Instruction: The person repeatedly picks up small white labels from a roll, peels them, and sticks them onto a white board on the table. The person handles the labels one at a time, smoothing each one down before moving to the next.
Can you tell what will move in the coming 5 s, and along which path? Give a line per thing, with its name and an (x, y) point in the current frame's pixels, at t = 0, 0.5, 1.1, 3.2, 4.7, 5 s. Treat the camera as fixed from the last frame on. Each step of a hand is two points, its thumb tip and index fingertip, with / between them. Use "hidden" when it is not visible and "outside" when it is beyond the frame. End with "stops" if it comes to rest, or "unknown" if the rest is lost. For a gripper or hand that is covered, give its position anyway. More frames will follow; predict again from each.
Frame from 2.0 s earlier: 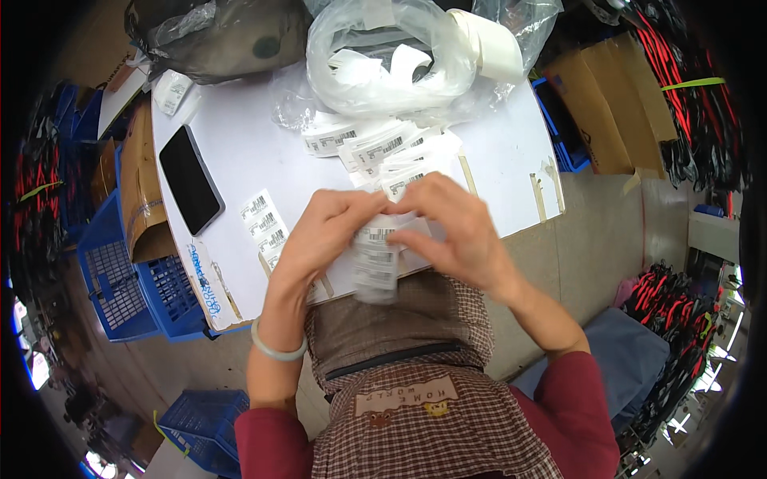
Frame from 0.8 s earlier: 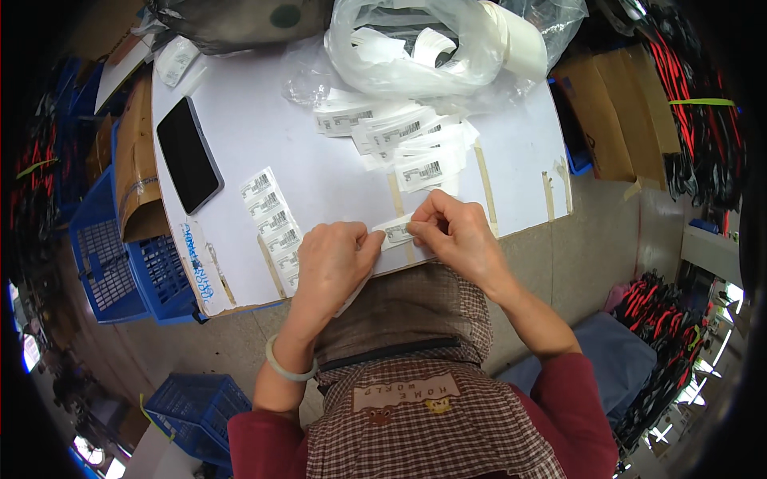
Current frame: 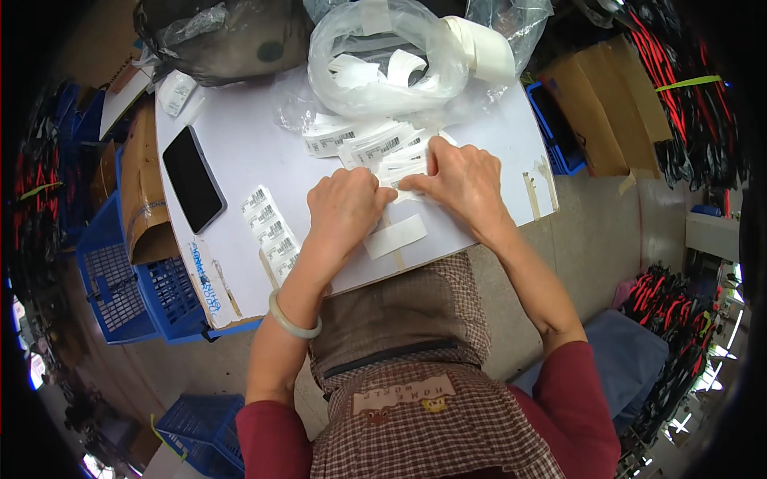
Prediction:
barcode label backing strip: (359, 294) (368, 281) (353, 295) (350, 296) (365, 268) (345, 283)
white barcode label: hidden (361, 251) (390, 245) (413, 185) hidden hidden
white barcode label: hidden hidden hidden (389, 245) (414, 186) (414, 186)
white barcode label: hidden hidden hidden hidden (366, 243) (395, 224)
left hand: (390, 194)/(369, 209) (370, 260)/(372, 244) (367, 251)/(352, 264) (359, 255)/(350, 264) (372, 251)/(375, 230) (349, 274)/(346, 271)
right hand: (411, 181)/(437, 174) (386, 255)/(391, 239) (404, 238)/(412, 238) (405, 236)/(411, 236) (385, 250)/(387, 230) (411, 229)/(415, 221)

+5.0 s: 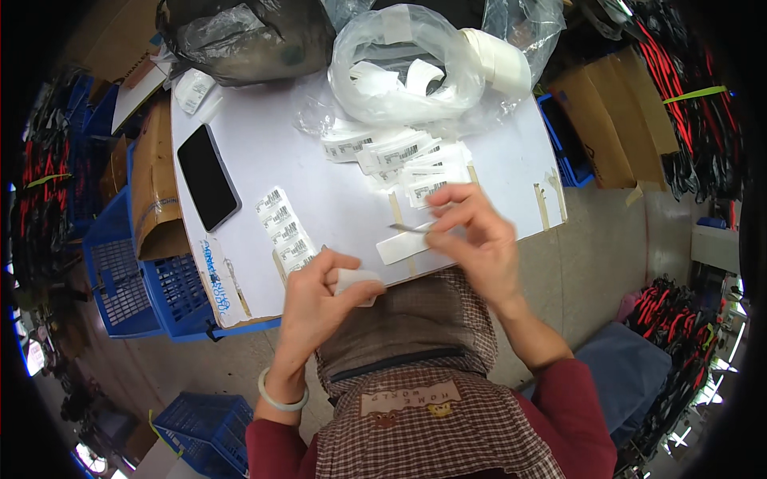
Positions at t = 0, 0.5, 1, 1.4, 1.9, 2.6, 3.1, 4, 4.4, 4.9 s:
barcode label backing strip: (357, 285) (367, 295) (365, 294) (336, 219) (394, 241) (356, 284) (373, 288) (359, 189) (532, 35) hidden
white barcode label: (410, 228) (403, 249) (402, 249) (428, 210) (435, 188) (435, 188) (435, 188) hidden hidden hidden
white barcode label: hidden hidden hidden hidden (399, 240) (420, 241) (401, 250) (432, 188) (438, 190) (438, 190)
left hand: (361, 276)/(358, 273) (382, 252)/(365, 265) (385, 251)/(367, 264) (401, 228)/(373, 250) (399, 215)/(402, 224) (366, 275)/(363, 279) (383, 250)/(369, 268) (425, 210)/(406, 215) (404, 253)/(397, 213) (221, 208)/(184, 207)
right hand: (425, 233)/(430, 225) (418, 243)/(426, 245) (416, 243)/(425, 243) (440, 209)/(446, 210) (412, 234)/(427, 219) (434, 239)/(436, 235) (414, 241)/(422, 242) (437, 189)/(464, 199) (539, 57)/(542, 48) (455, 73)/(485, 46)

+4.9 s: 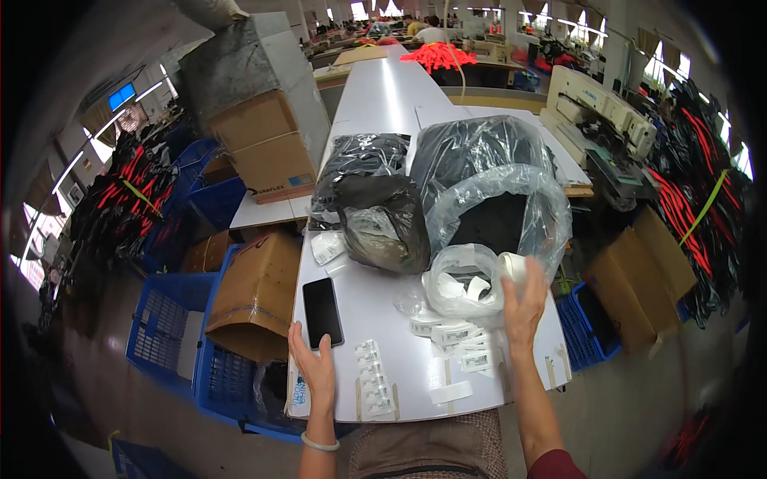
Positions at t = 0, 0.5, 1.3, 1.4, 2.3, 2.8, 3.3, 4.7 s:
barcode label backing strip: (373, 378) (373, 378) (391, 422) (400, 432) (421, 430) (422, 431) (415, 428) (432, 410)
white barcode label: hidden hidden (390, 401) (407, 411) (429, 412) (476, 387) (448, 395) (484, 359)
left hand: (327, 337)/(298, 322) (342, 325)/(308, 306) (396, 409)/(403, 407) (409, 417)/(415, 416) (427, 421)/(426, 406) (431, 423)/(427, 417) (432, 400)/(418, 409) (445, 392)/(449, 373)
right hand: (497, 285)/(517, 266) (409, 368)/(410, 350) (409, 413)/(410, 403) (417, 400)/(420, 396) (431, 408)/(431, 412) (475, 404)/(479, 396) (456, 394)/(462, 395) (450, 391)/(456, 381)

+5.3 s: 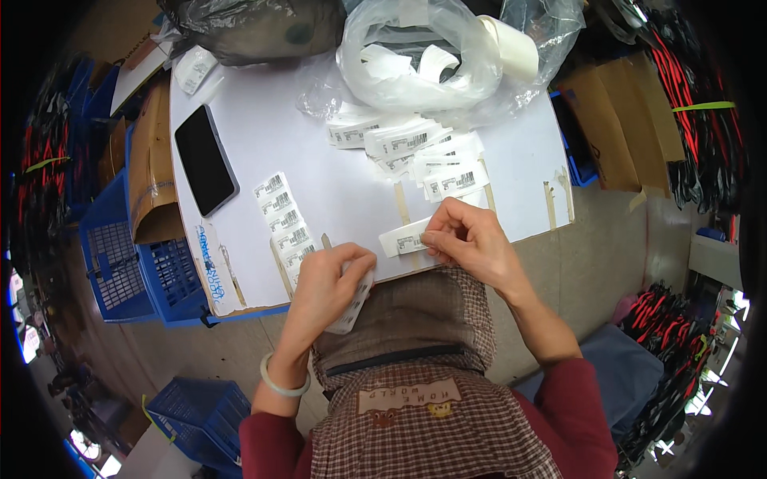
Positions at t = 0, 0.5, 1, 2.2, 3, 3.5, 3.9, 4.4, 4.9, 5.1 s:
barcode label backing strip: (352, 303) (354, 304) (361, 295) (378, 253) (324, 316) (361, 301) (360, 306) (355, 277) (379, 244) (376, 281)
white barcode label: (412, 242) (405, 240) (418, 226) hidden hidden (414, 172) (414, 172) (414, 172) hidden hidden
white barcode label: hidden hidden hidden hidden (458, 176) (404, 241) (404, 242) (417, 202) (417, 173) (417, 173)
white barcode label: hidden hidden hidden hidden hidden hidden hidden hidden (382, 235) (378, 258)
left hand: (372, 260)/(367, 265) (384, 243)/(368, 255) (397, 229)/(373, 249) (372, 204)/(373, 177) (330, 285)/(335, 283) (384, 244)/(366, 259) (384, 244)/(368, 261) (390, 214)/(364, 241) (395, 201)/(392, 212) (385, 272)/(388, 239)
right hand: (426, 235)/(433, 238) (418, 232)/(427, 233) (435, 215)/(444, 215) (383, 217)/(385, 206) (481, 181)/(482, 171) (419, 236)/(429, 236) (418, 237)/(429, 234) (429, 206)/(438, 200) (409, 221)/(424, 205) (398, 276)/(401, 255)

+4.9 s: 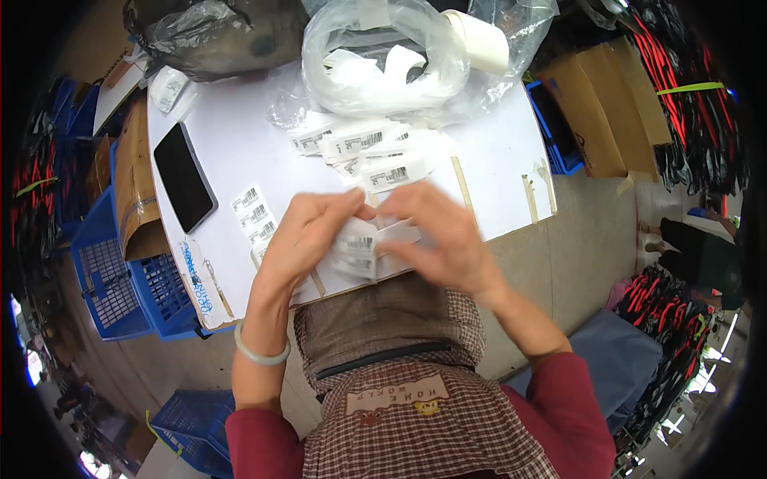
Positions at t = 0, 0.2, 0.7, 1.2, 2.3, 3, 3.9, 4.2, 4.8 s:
barcode label backing strip: (356, 249) (355, 286) (335, 305) (347, 298) (355, 233) (357, 275) (355, 287) (356, 288) (277, 215)
white barcode label: (357, 241) (354, 265) (404, 232) (385, 244) (388, 180) (393, 179) (393, 179) (393, 179) hidden
white barcode label: hidden hidden hidden hidden hidden (352, 259) (384, 244) (381, 244) (397, 186)
left hand: (368, 206)/(368, 217) (362, 277)/(364, 244) (347, 289)/(342, 285) (359, 246)/(343, 262) (378, 193)/(360, 208) (356, 267)/(358, 246) (361, 251)/(351, 268) (362, 249)/(350, 266) (370, 210)/(343, 233)
right hand: (382, 225)/(396, 208) (376, 280)/(378, 259) (425, 241)/(433, 236) (403, 237)/(410, 238) (398, 181)/(424, 178) (379, 255)/(384, 241) (400, 235)/(408, 233) (397, 237)/(406, 235) (408, 193)/(420, 187)

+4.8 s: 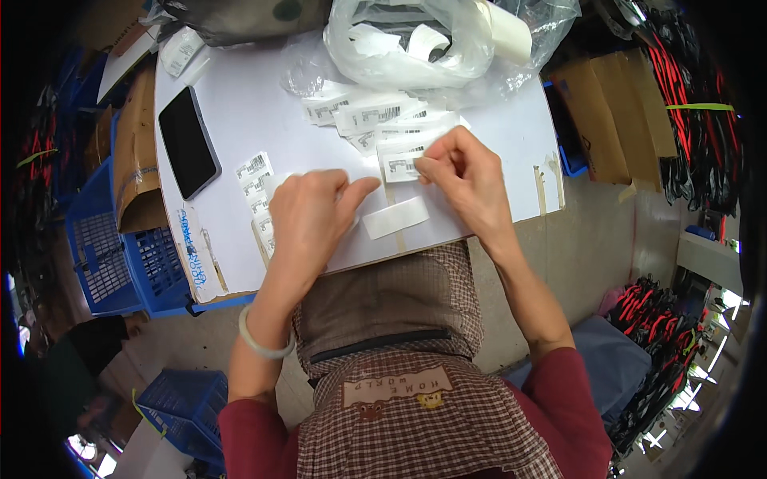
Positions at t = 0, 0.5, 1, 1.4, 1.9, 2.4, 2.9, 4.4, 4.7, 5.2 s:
barcode label backing strip: (278, 187) (297, 215) (317, 243) (333, 264) (274, 236) (303, 208) (319, 148) hidden hidden hidden
barcode label backing strip: (260, 201) (260, 201) (260, 201) (260, 201) (260, 201) (260, 201) (260, 201) (259, 216) (281, 306) (338, 310)
white barcode label: hidden hidden hidden (407, 215) (381, 225) (383, 223) (393, 162) (404, 160) stops
left hand: (376, 188)/(345, 211) (398, 150)/(405, 172) (369, 207)/(376, 204) (339, 247)/(341, 252) (359, 228)/(344, 245) (377, 222)/(353, 235) (379, 177)/(365, 187) (247, 262)/(241, 249) (268, 263)/(283, 250) (347, 288)/(346, 284)
right hand: (416, 173)/(428, 169) (405, 180)/(413, 173) (398, 207)/(404, 199) (431, 208)/(437, 209) (399, 219)/(409, 218) (400, 212)/(406, 212) (407, 160)/(430, 164) (295, 259)/(280, 242) (321, 325)/(300, 315) (346, 269)/(357, 272)

